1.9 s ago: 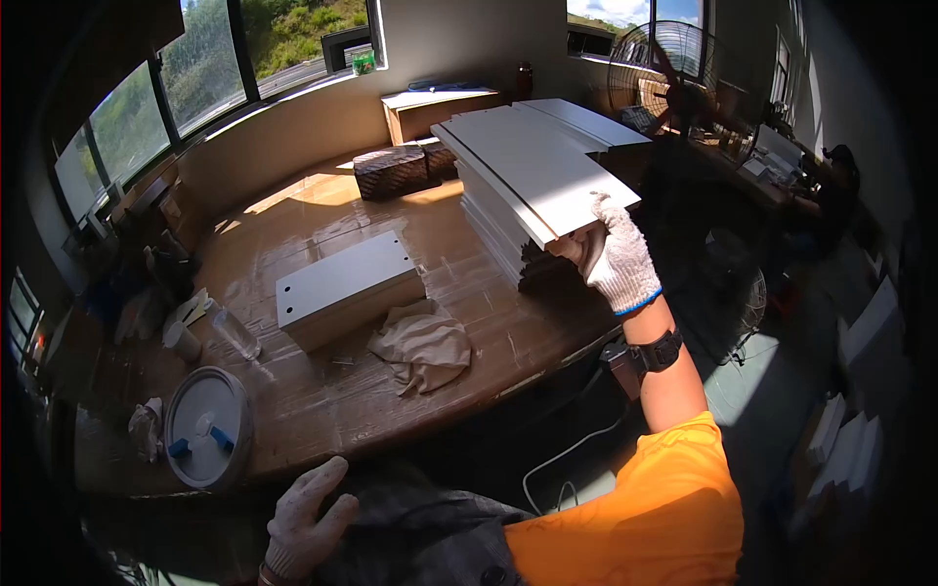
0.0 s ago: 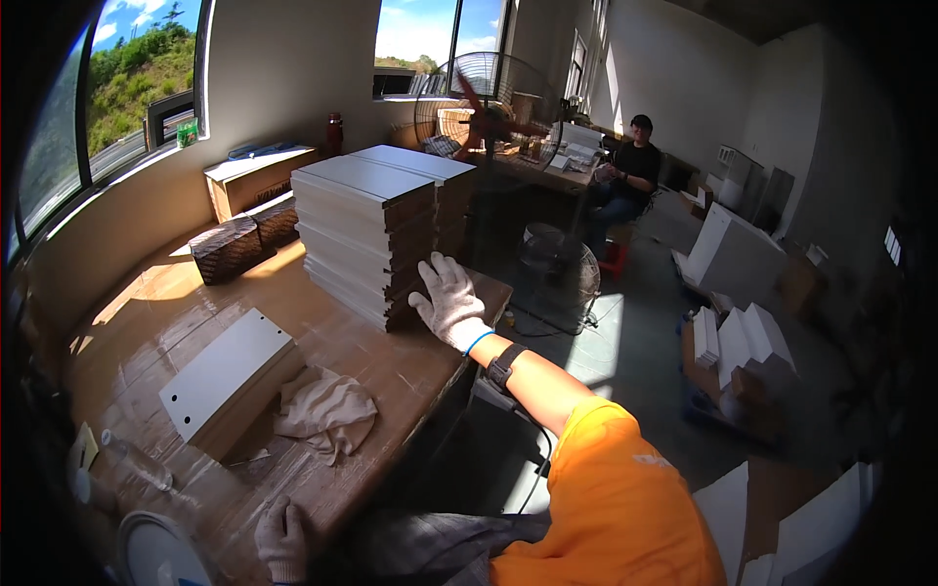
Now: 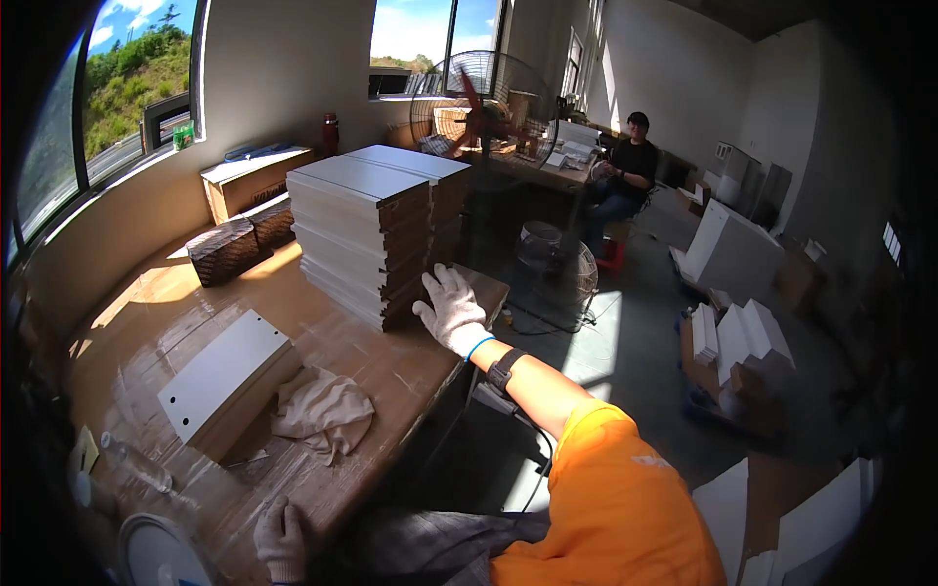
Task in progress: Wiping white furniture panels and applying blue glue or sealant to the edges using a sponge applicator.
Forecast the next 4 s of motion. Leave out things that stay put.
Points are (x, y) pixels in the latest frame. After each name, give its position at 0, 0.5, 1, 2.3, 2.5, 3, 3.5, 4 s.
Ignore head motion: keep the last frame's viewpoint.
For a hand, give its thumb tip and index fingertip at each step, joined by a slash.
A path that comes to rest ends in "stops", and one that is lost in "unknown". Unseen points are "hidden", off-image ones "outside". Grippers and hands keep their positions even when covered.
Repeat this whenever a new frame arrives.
left hand: (292, 512)/(287, 506) (286, 509)/(287, 510) (242, 502)/(255, 517) (243, 506)/(248, 519) (238, 514)/(246, 519) (228, 513)/(244, 517) stops
right hand: (419, 306)/(428, 274) (433, 347)/(439, 346) (428, 355)/(435, 356) (730, 365)/(724, 369) (625, 326)/(623, 325) (477, 341)/(474, 342) (469, 340)/(465, 340) (466, 338)/(461, 337)

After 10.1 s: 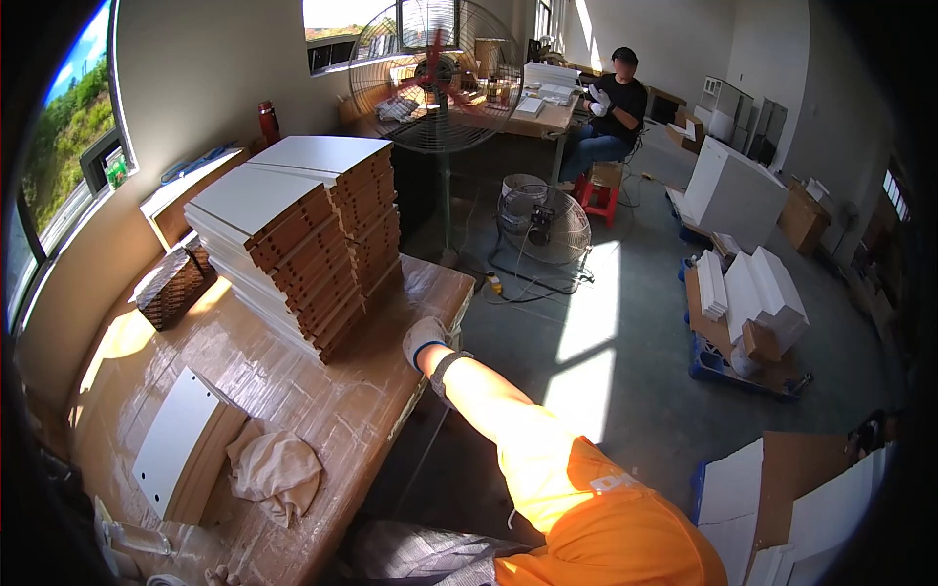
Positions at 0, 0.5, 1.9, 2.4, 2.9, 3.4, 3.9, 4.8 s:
right hand: (421, 349)/(424, 348) (421, 351)/(424, 349) (422, 351)/(425, 348) (423, 353)/(424, 349) (423, 352)/(426, 348) (426, 353)/(428, 349) (433, 337)/(435, 333) (433, 328)/(438, 326)

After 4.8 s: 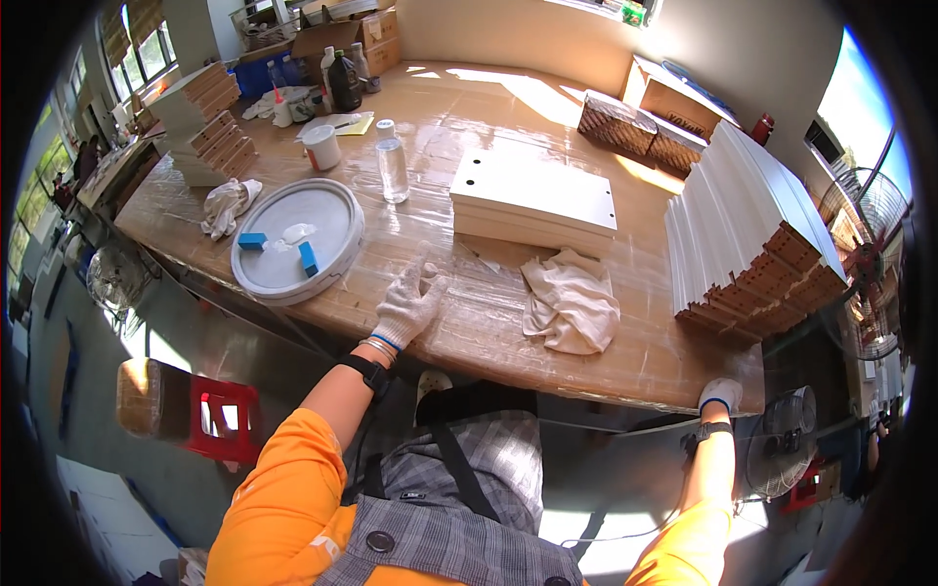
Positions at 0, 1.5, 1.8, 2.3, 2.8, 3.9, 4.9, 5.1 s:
white furniture panel with drilled holes: (533, 188) (533, 188) (533, 188) (532, 203) (539, 230) (400, 395) (429, 390) (431, 392)
off-white wiping cloth: (570, 302) (570, 302) (570, 302) (570, 302) (570, 302) (408, 396) (535, 321) (442, 355)
left hand: (440, 287)/(425, 249) (494, 215)/(468, 177) (493, 207)/(460, 180) (441, 187)/(453, 195) (477, 216)/(485, 215) (383, 420)/(387, 389) (368, 425)/(386, 419) (380, 427)/(399, 420)
right hand: (717, 396)/(717, 399) (715, 396)/(713, 397) (713, 394)/(713, 398) (713, 396)/(715, 397) (711, 397)/(712, 398) (456, 438)/(440, 382) (538, 313)/(546, 280) (460, 339)/(442, 309)

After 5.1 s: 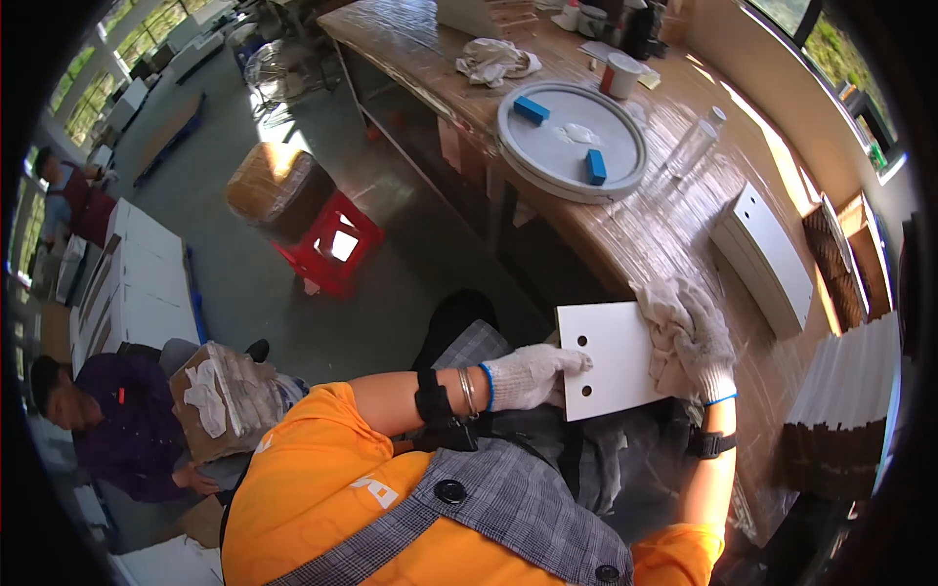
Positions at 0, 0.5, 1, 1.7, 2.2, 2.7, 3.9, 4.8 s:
white furniture panel with drilled holes: (627, 356) (604, 344) (606, 344) (608, 346) (608, 347) (608, 347) (614, 351) (634, 349)
off-white wiping cloth: (667, 334) (659, 316) (655, 326) (656, 328) (655, 329) (657, 330) (660, 342) (645, 356)
left hand: (585, 363)/(594, 365) (572, 346)/(586, 349) (575, 342)/(589, 350) (576, 341)/(588, 349) (576, 340)/(588, 351) (576, 339)/(588, 351) (577, 339)/(588, 350) (566, 341)/(573, 348)
right hand: (686, 331)/(690, 298) (624, 287)/(624, 254) (628, 296)/(630, 263) (633, 298)/(636, 267) (639, 299)/(642, 267) (647, 300)/(650, 270) (668, 315)/(676, 282) (622, 403)/(650, 363)

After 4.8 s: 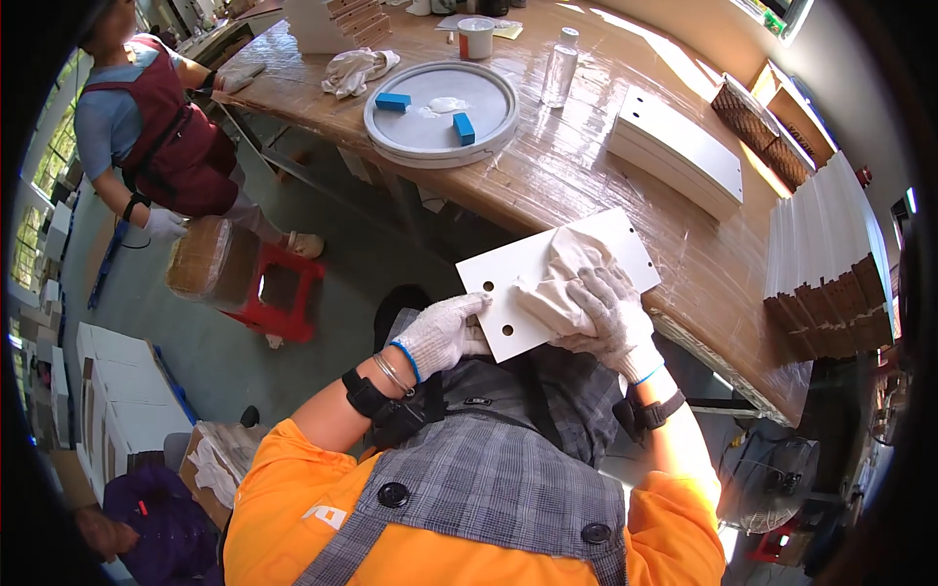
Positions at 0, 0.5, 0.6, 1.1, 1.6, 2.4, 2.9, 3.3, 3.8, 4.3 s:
white furniture panel with drilled holes: (557, 281) (571, 264) (575, 243) (581, 271) (603, 279) (558, 288) (573, 286) (573, 302) (495, 241) (473, 266)
off-white wiping cloth: (567, 283) (703, 251) (696, 227) (674, 212) (502, 298) (635, 278) (639, 279) (647, 271) (678, 251) (678, 251)
left hand: (484, 297)/(498, 302) (518, 269)/(525, 270) (526, 271)/(529, 264) (515, 307)/(537, 270) (516, 327)/(520, 286) (481, 299)/(477, 245) (494, 299)/(507, 253) (512, 338)/(543, 316) (432, 263)/(445, 260) (433, 287)/(448, 285)
right hand: (567, 337)/(578, 288) (698, 258)/(708, 223) (695, 250)/(713, 203) (679, 224)/(685, 192) (522, 355)/(511, 285) (648, 254)/(652, 227) (656, 254)/(660, 231) (667, 249)/(663, 230) (679, 188)/(700, 166) (465, 139)/(490, 128)

